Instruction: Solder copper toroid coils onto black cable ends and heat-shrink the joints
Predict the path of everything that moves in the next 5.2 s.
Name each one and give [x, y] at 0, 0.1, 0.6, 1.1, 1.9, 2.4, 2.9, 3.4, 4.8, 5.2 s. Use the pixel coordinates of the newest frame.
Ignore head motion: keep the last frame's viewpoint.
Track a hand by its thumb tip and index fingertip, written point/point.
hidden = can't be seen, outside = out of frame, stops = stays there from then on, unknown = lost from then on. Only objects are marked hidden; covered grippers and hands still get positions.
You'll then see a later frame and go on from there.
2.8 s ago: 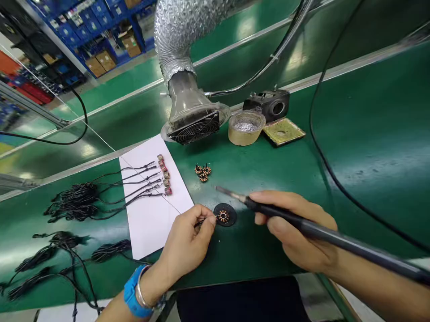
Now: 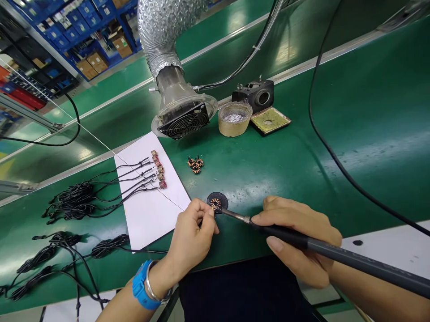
soldering iron: [316, 246] [315, 247] [315, 253] [315, 252] [319, 254] [316, 224] [241, 203] [240, 207] [241, 222] [312, 205]
bundled black cable: [110, 246] [110, 246] [111, 244] [112, 243] [112, 243] [112, 243] [110, 241] [110, 240] [111, 242] [118, 239]
thin solder wire: [111, 151] [112, 151] [113, 153] [114, 153] [116, 154] [115, 152] [111, 147] [112, 140] [110, 143] [118, 150]
left hand: [212, 209]/[213, 218] [213, 209]/[213, 218] [213, 210]/[213, 219] [213, 209]/[214, 219] [214, 209]/[214, 218] [209, 205]/[211, 215] [204, 199]/[210, 210] [212, 207]/[214, 215] [216, 205]/[212, 213] [215, 198]/[212, 207]
right hand: [274, 238]/[255, 226] [275, 239]/[256, 227] [277, 241]/[256, 230] [277, 242]/[256, 232] [281, 243]/[261, 233] [273, 211]/[268, 190] [224, 198]/[211, 196] [221, 201]/[208, 201] [229, 211]/[211, 210] [270, 203]/[255, 186]

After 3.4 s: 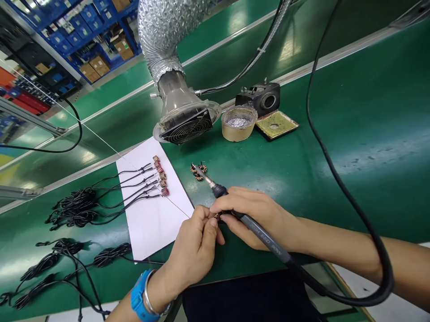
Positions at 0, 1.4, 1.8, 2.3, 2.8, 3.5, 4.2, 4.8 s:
soldering iron: [247, 221] [249, 238] [329, 225] [323, 218] [326, 229] [335, 229] [341, 227] [337, 226]
bundled black cable: [112, 255] [112, 257] [119, 254] stops
thin solder wire: [113, 149] [111, 153] [119, 160] [125, 164] [125, 163] [124, 162] [121, 160] [123, 154]
left hand: [217, 218]/[219, 226] [221, 216]/[216, 224] [220, 208]/[217, 217] [221, 208]/[219, 218] [222, 209]/[220, 218] [223, 209]/[219, 219] [216, 207]/[217, 220] [215, 208]/[214, 223]
right hand: [226, 213]/[213, 213] [235, 225]/[216, 223] [280, 218]/[264, 200] [279, 215]/[269, 209] [286, 228]/[270, 218] [289, 228]/[274, 216] [292, 222]/[274, 211] [290, 223]/[275, 211]

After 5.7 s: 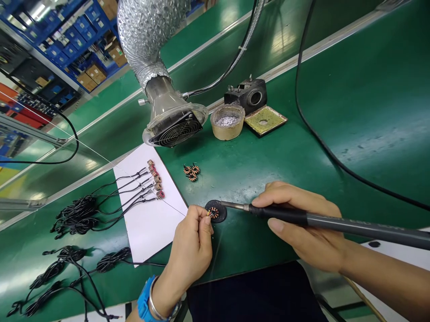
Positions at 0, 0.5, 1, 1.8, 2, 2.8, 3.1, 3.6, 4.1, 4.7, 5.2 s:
soldering iron: [313, 220] [303, 144] [238, 220] [240, 217] [239, 211] [226, 207] [210, 206] [221, 207] [224, 200] [224, 210] [226, 203]
copper toroid coil: [213, 213] [211, 214] [209, 217] [209, 213] [212, 212] [207, 216] [193, 212] [204, 212] [207, 216] [210, 213] [212, 210]
bundled black cable: [113, 259] [104, 267] [106, 262] [111, 255] [111, 257] [90, 277] [87, 280] [92, 274] [89, 275] [91, 271] [93, 269]
thin solder wire: [110, 162] [99, 152] [101, 153] [107, 160] [106, 160] [73, 144] [78, 133] [83, 139] [79, 138] [92, 134] [92, 136]
left hand: [209, 217]/[210, 224] [208, 224]/[207, 228] [207, 222]/[208, 226] [207, 218]/[206, 223] [214, 227]/[209, 209] [194, 224]/[193, 216] [179, 215]/[181, 209] [184, 215]/[188, 216] [190, 225]/[192, 221] [193, 226]/[198, 223] [193, 224]/[198, 223]
right hand: [270, 217]/[257, 207] [263, 137]/[255, 121] [220, 217]/[210, 219] [222, 211]/[212, 210] [227, 213]/[213, 204] [215, 217]/[198, 201] [201, 211]/[182, 203] [209, 213]/[195, 203] [209, 223]/[194, 200] [201, 218]/[195, 209] [203, 217]/[193, 200]

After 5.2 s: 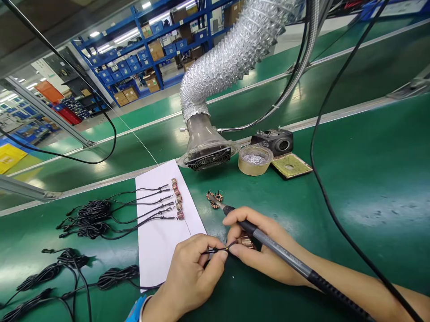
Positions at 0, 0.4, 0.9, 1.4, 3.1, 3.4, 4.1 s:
soldering iron: [262, 238] [259, 241] [260, 239] [257, 240] [263, 233] [255, 233] [184, 240]
copper toroid coil: [245, 242] [243, 245] [241, 244] [236, 245] hidden hidden hidden
bundled black cable: [118, 276] [119, 275] [119, 274] [118, 274] [153, 305] [114, 289] [84, 230]
thin solder wire: [144, 147] [143, 149] [151, 145] [148, 148] [120, 173] [103, 176] [86, 174]
left hand: [221, 253]/[225, 253] [220, 249]/[223, 252] [221, 254]/[225, 251] [218, 252]/[222, 253] [130, 275]/[145, 261] [109, 293]/[117, 277] [78, 231]/[88, 217]
right hand: [234, 248]/[225, 226] [238, 254]/[222, 229] [233, 250]/[221, 225] [238, 258]/[217, 224] [241, 242]/[237, 231] [232, 235]/[230, 225] [177, 228]/[166, 229]

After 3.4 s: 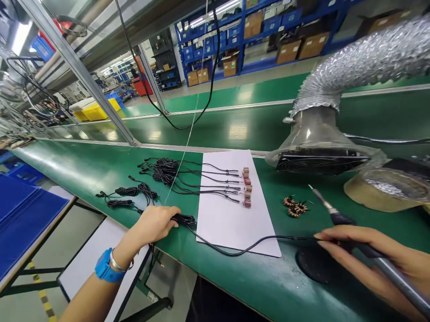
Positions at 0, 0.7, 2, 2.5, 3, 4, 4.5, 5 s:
soldering iron: [376, 257] [249, 219] [357, 242] [363, 272] [383, 275] [384, 289] [388, 287] [401, 291]
bundled black cable: [183, 220] [161, 170] [170, 170] stops
copper toroid coil: hidden hidden [320, 220] [316, 251] [318, 260] [318, 257] [321, 254] [325, 255]
thin solder wire: [190, 134] [172, 129] [267, 112] [241, 127] [250, 126] [243, 129] [244, 129] [249, 127]
left hand: [172, 221]/[177, 215] [156, 170]/[162, 163] [301, 251]/[297, 244] [308, 262]/[303, 248] [309, 260]/[306, 245] [307, 255]/[316, 274] [324, 264]/[312, 278] [331, 270]/[319, 283]
right hand: [328, 243]/[325, 232] [242, 206]/[231, 201] [327, 228]/[328, 216] [334, 258]/[327, 243] [354, 271]/[345, 248] [352, 264]/[346, 259] [353, 264]/[345, 250] [363, 268]/[356, 256]

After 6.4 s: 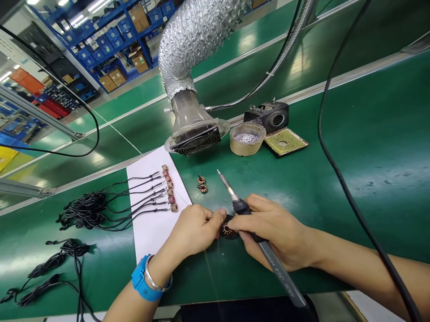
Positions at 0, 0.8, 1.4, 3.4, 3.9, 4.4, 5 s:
soldering iron: [261, 240] [257, 244] [257, 229] hidden hidden hidden [218, 283]
bundled black cable: [74, 248] [74, 248] [74, 248] [74, 248] [72, 265] [105, 246] [144, 268]
thin solder wire: [129, 142] [121, 149] [134, 140] hidden [3, 240] [36, 182] [73, 173]
left hand: [224, 210]/[216, 240] [223, 223]/[217, 236] [215, 227]/[216, 225] [89, 289]/[102, 272] [34, 277]/[49, 263] [71, 262]/[77, 274] [107, 283]/[116, 288]
right hand: [249, 232]/[230, 230] [246, 235]/[229, 233] [241, 221]/[232, 217] unknown

